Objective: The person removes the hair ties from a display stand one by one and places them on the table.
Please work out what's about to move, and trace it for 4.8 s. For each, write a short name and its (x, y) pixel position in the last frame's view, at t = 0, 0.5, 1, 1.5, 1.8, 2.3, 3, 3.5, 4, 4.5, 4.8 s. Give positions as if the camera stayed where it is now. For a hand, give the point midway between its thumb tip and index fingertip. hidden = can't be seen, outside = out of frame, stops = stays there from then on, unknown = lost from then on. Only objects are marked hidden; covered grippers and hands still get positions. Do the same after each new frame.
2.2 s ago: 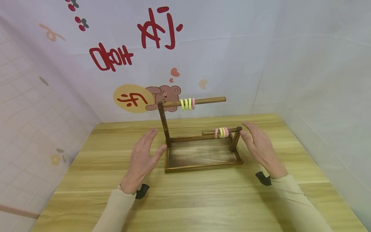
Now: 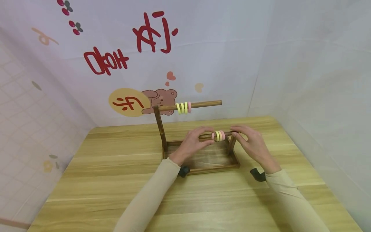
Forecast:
pink hair tie: (213, 136) (213, 136) (212, 136) (210, 135) (209, 136) (207, 136) (202, 138) (195, 138) (186, 143) (179, 150) (174, 154)
left hand: (216, 138) (216, 137) (215, 137) (213, 137) (211, 137) (209, 137) (204, 139) (196, 140) (188, 144) (180, 152) (175, 156)

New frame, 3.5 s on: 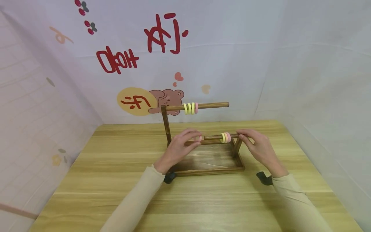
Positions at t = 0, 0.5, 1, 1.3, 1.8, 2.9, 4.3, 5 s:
pink hair tie: (201, 139) (192, 143) (185, 149) (180, 153) (175, 160) (165, 182) (168, 189) (169, 191)
left hand: (202, 141) (194, 144) (186, 151) (181, 156) (176, 162) (168, 183) (171, 193) (172, 190)

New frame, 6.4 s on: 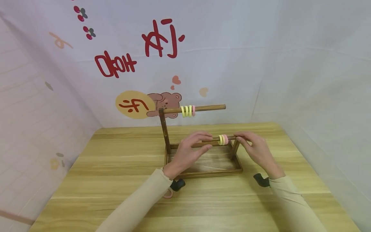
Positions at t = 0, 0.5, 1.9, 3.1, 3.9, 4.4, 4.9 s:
yellow hair tie: (221, 140) (221, 140) (221, 140) (215, 140) (212, 139) (210, 139) (207, 139)
left hand: (213, 144) (219, 139) (224, 141) (218, 141) (215, 141) (212, 141) (210, 141)

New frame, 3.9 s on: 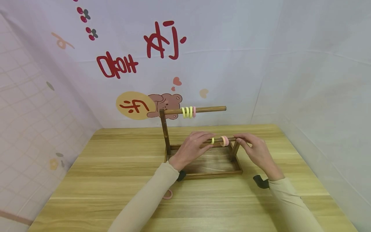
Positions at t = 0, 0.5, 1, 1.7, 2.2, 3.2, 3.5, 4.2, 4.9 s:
yellow hair tie: (213, 140) (210, 140) (208, 140) (204, 141) (199, 146) (192, 157) (191, 161) (188, 168) (183, 176)
left hand: (215, 142) (212, 142) (210, 142) (205, 143) (203, 147) (195, 159) (193, 163) (190, 171) (185, 180)

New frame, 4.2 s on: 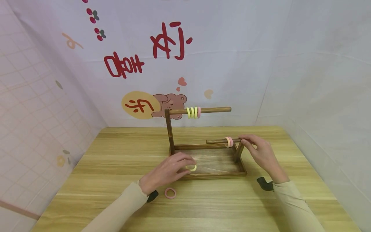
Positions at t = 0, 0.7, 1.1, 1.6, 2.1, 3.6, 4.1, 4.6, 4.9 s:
yellow hair tie: (192, 168) (187, 176) (185, 180) (184, 188) (185, 192) stops
left hand: (194, 171) (188, 180) (187, 184) (186, 193) (187, 196) (190, 175) (202, 165) (214, 153) (221, 148)

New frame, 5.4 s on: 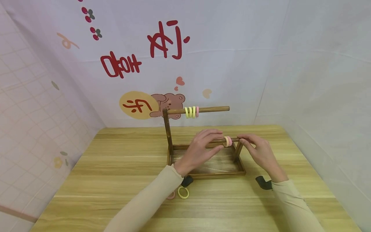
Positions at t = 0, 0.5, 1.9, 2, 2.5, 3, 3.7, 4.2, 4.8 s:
peach hair tie: (227, 141) (227, 141) (227, 141) (226, 141) (225, 141) (223, 141) (221, 141) (220, 141) (217, 141)

